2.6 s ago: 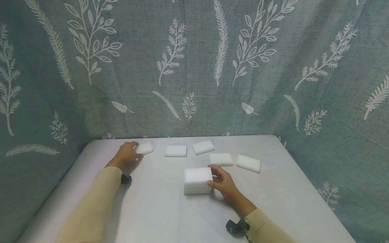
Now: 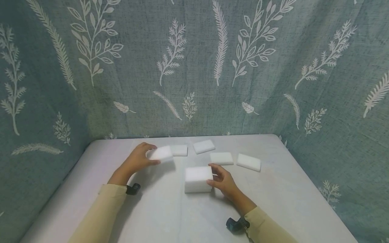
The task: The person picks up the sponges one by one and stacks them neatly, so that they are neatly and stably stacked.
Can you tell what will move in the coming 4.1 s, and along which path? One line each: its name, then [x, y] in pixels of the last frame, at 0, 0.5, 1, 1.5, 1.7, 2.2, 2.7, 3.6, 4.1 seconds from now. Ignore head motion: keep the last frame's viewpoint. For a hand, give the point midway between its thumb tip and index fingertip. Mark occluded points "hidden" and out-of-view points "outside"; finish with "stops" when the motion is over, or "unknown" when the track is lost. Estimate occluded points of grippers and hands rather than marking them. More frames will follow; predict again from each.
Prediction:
white rectangular sponge: [160, 154] [167, 156] [171, 157] [176, 158] [178, 159] [183, 161] [187, 163] [196, 167] [198, 169]
left hand: [154, 154] [160, 156] [165, 158] [169, 159] [172, 161] [176, 162] [181, 164] [190, 168] [192, 170]

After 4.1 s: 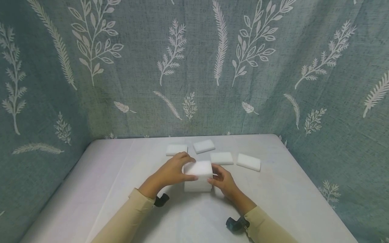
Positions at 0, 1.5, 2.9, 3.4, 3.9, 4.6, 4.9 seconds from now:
left hand: [192, 169] [192, 171] [180, 171] [171, 162] [169, 150] stops

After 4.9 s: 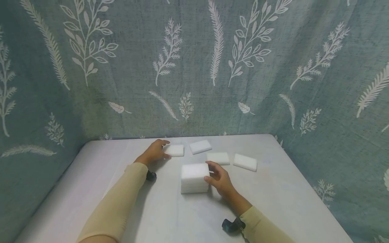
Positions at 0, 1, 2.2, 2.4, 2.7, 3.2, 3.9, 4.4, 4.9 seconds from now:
white rectangular sponge: [174, 151] [174, 150] [179, 155] [180, 155] [180, 153] [183, 153] [188, 159] [191, 163] [194, 165]
left hand: [166, 149] [166, 151] [171, 155] [171, 156] [172, 155] [175, 154] [180, 159] [183, 163] [185, 166]

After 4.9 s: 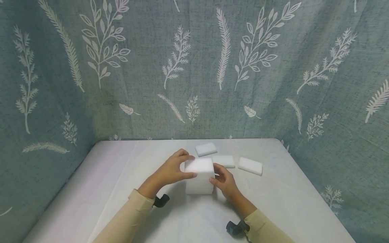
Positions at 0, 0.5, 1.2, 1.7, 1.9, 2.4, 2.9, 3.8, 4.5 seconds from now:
right hand: [205, 171] [205, 171] [205, 170] [205, 170] [206, 170] [208, 168] [211, 165] [213, 167] [216, 161]

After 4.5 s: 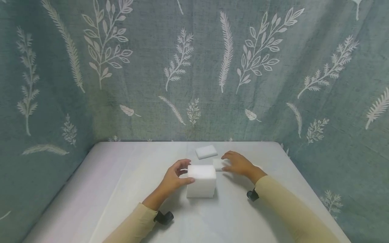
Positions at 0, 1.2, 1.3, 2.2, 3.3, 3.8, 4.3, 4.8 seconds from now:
white rectangular sponge: [222, 164] [222, 162] [223, 161] [221, 156] [207, 163] [204, 165] stops
right hand: [217, 163] [219, 162] [219, 162] [218, 158] [203, 164] [200, 166] [199, 168] [198, 169]

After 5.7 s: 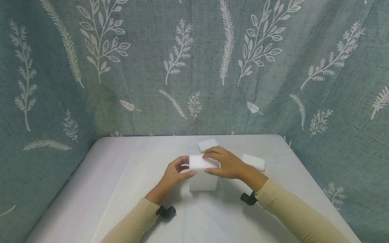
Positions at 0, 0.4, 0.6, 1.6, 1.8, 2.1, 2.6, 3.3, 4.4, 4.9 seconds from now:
white rectangular sponge: [253, 162] [253, 162] [253, 162] [253, 162] [253, 162] [253, 162] [253, 162] [252, 161] [242, 155] [237, 150]
right hand: [199, 164] [199, 165] [200, 164] [233, 163] [237, 162] [243, 161] [249, 162] [249, 160] [237, 154] [232, 149]

